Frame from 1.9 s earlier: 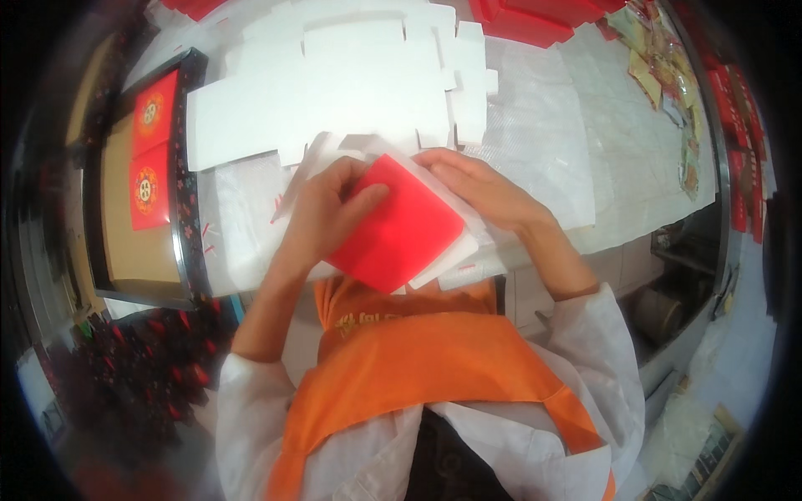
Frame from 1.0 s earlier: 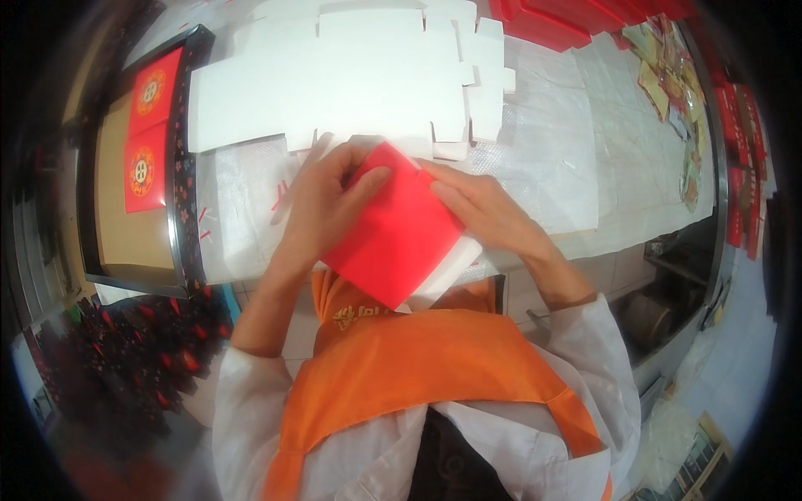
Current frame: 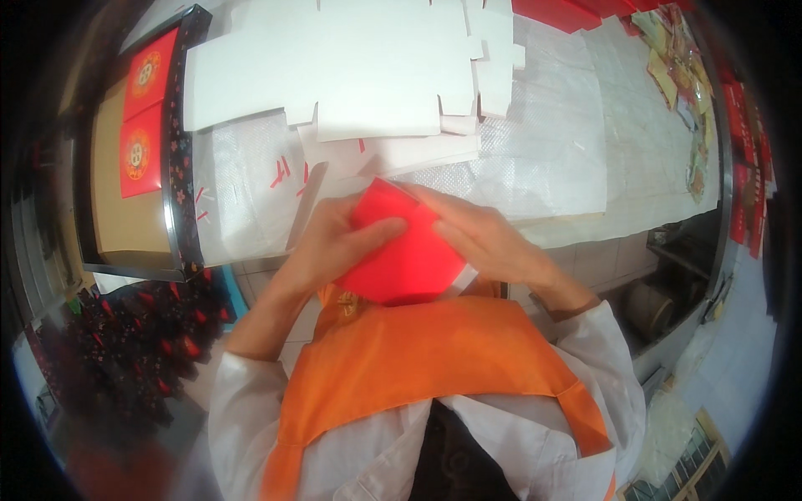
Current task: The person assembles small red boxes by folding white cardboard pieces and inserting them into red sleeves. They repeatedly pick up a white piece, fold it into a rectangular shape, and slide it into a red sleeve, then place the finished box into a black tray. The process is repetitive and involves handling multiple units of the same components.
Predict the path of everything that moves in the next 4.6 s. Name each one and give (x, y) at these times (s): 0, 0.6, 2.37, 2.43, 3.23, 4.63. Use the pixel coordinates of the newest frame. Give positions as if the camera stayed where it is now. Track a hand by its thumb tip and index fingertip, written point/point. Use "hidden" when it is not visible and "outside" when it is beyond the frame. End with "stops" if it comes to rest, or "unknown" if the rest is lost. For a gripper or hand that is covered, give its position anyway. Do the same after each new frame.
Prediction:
small red folding box: (401, 244) (396, 226) (409, 253) (410, 254) (438, 222) (359, 119)
left hand: (399, 225)/(401, 216) (393, 199)/(391, 192) (371, 206)/(370, 201) (370, 206)/(370, 203) (389, 207)/(369, 187) (267, 104)/(263, 89)
right hand: (437, 226)/(414, 191) (456, 237)/(430, 183) (456, 189)/(444, 189) (457, 189)/(445, 189) (466, 190)/(463, 141) (681, 145)/(670, 125)

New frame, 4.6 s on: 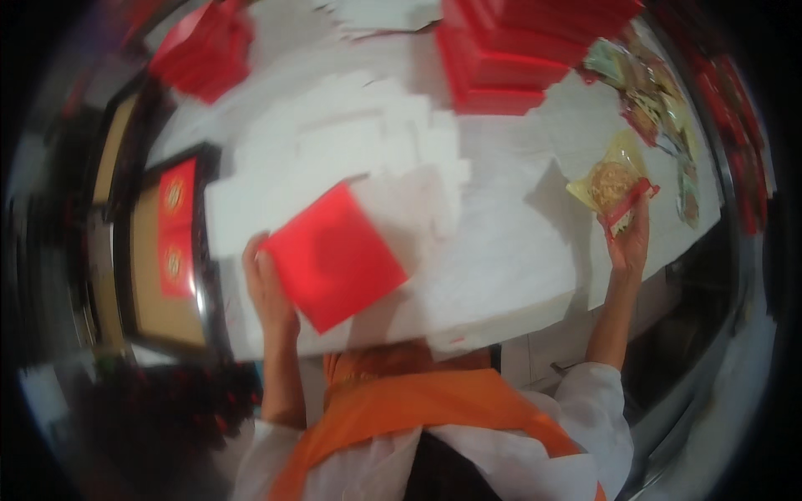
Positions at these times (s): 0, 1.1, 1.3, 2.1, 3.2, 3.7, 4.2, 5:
small red folding box: (336, 257) (307, 285) (364, 309) (375, 369) (378, 350) (194, 346) (176, 321) (187, 314)
left hand: (265, 253)/(265, 235) (272, 292)/(267, 268) (330, 323)/(327, 301) (352, 349)/(336, 338) (364, 377)/(374, 335) (233, 390)/(200, 318) (206, 335)/(174, 307) (213, 308)/(191, 293)
right hand: (644, 191)/(631, 172) (417, 269)/(407, 229) (429, 279)/(421, 245) (426, 330)/(427, 321) (419, 287)/(420, 293) (298, 221)/(289, 215) (368, 196)/(354, 201) (357, 206)/(349, 215)

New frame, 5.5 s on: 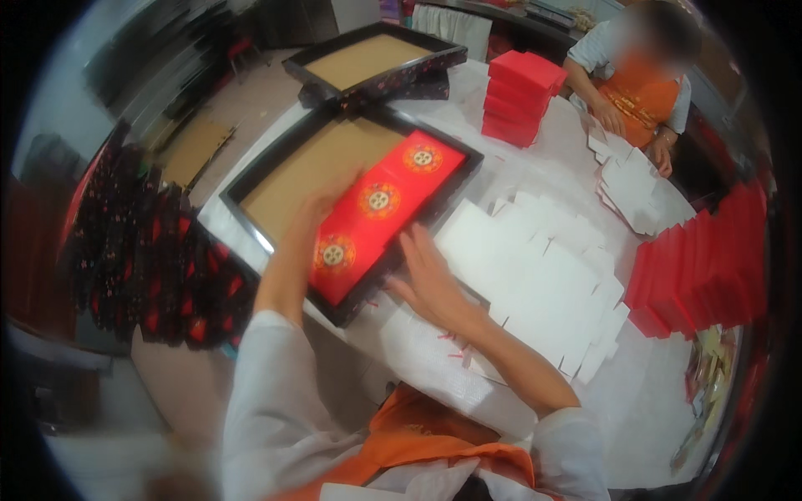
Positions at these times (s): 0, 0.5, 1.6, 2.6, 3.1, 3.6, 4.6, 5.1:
long red printed box: hidden hidden (737, 262) (337, 157) (375, 156) (383, 151) stops
long red printed box: hidden hidden hidden (546, 277) (565, 294) (529, 313) (315, 205) (317, 206)
black tray with brown base: (348, 198) (358, 196) (365, 204) stops
left hand: (360, 163)/(368, 170) (355, 159)/(359, 159) (759, 221)/(758, 232) (344, 199)/(332, 150) (358, 163)/(355, 153) (509, 381)/(496, 290) (307, 239)/(299, 195) (319, 151)/(314, 145)

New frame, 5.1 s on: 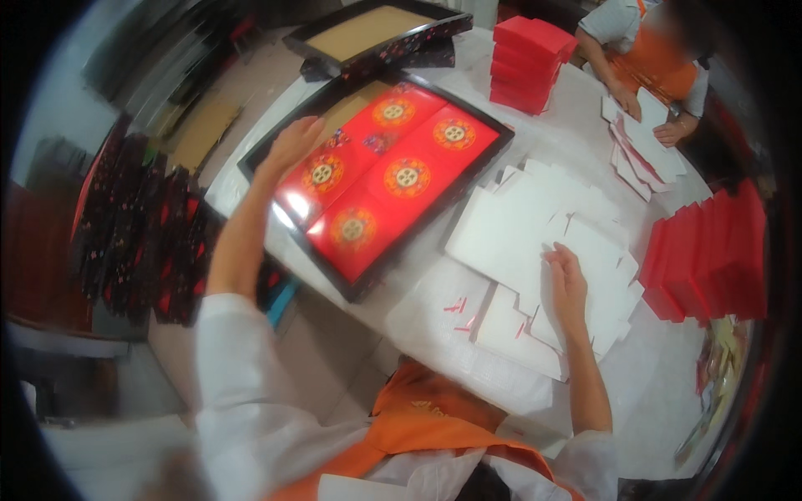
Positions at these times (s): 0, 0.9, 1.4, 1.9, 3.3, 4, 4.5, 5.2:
small red folding box: (533, 254) (537, 268) (546, 267) (553, 253) (503, 382) (491, 395) stops
long red printed box: (321, 177) (336, 196) stops
left hand: (321, 123)/(316, 117) (466, 233)/(452, 198) (475, 222)/(472, 204) (480, 201)/(482, 185) (525, 365)/(513, 354) (513, 382)/(508, 374) (516, 378)/(512, 372) (514, 386)/(514, 381)
right hand: (557, 264)/(555, 247) (596, 318)/(607, 298) (592, 323)/(605, 304) (624, 318)/(642, 303) (549, 371)/(539, 350) (532, 393)/(525, 368) (535, 400)/(531, 373) (526, 411)/(532, 381)

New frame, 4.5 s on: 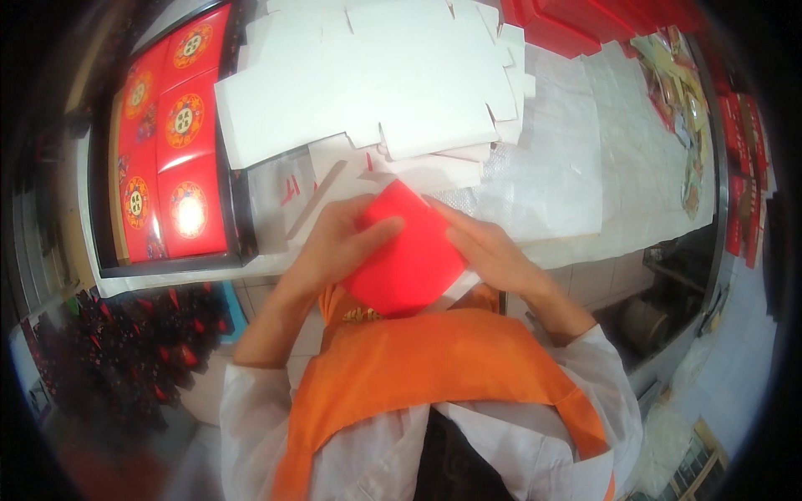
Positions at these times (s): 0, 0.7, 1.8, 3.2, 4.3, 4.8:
small red folding box: (400, 249) (401, 254) (399, 257) (397, 257) (409, 273) (408, 272)
left hand: (403, 223)/(400, 214) (403, 235)/(405, 226) (397, 228)/(397, 220) (397, 228)/(402, 220) (375, 262)/(360, 219) (374, 239)/(352, 220)
right hand: (452, 231)/(428, 200) (447, 253)/(430, 211) (447, 245)/(421, 214) (441, 254)/(424, 212) (468, 232)/(442, 218) (457, 224)/(461, 208)

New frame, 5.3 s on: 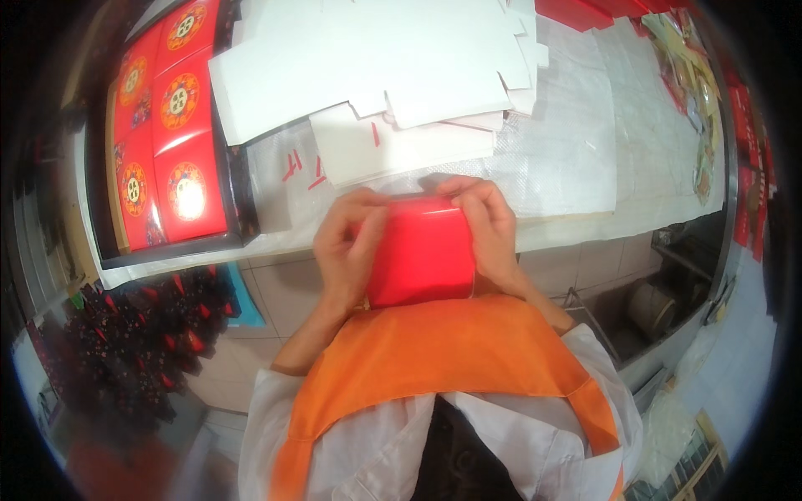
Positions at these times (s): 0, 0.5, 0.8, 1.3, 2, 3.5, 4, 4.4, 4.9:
small red folding box: (420, 250) (430, 242) (351, 93) (337, 113) (401, 108) (419, 265) (419, 256) (416, 258) (425, 243)
mooncake in silvery wrapper: hidden hidden (692, 78) (672, 73) (595, 75) hidden hidden hidden hidden
left hand: (380, 213)/(378, 216) (384, 245)/(378, 193) (303, 105)/(285, 85) (309, 114)/(274, 86) (362, 134)/(292, 73) (373, 237)/(371, 238) (391, 234)/(379, 218) (381, 234)/(377, 235) (354, 238)/(383, 207)
right hand: (463, 198)/(455, 204) (466, 205)/(461, 209) (620, 52)/(635, 44) (644, 58)/(656, 51) (612, 82)/(616, 45) (466, 229)/(453, 223) (461, 215)/(460, 201) (458, 223)/(455, 220) (480, 202)/(479, 203)

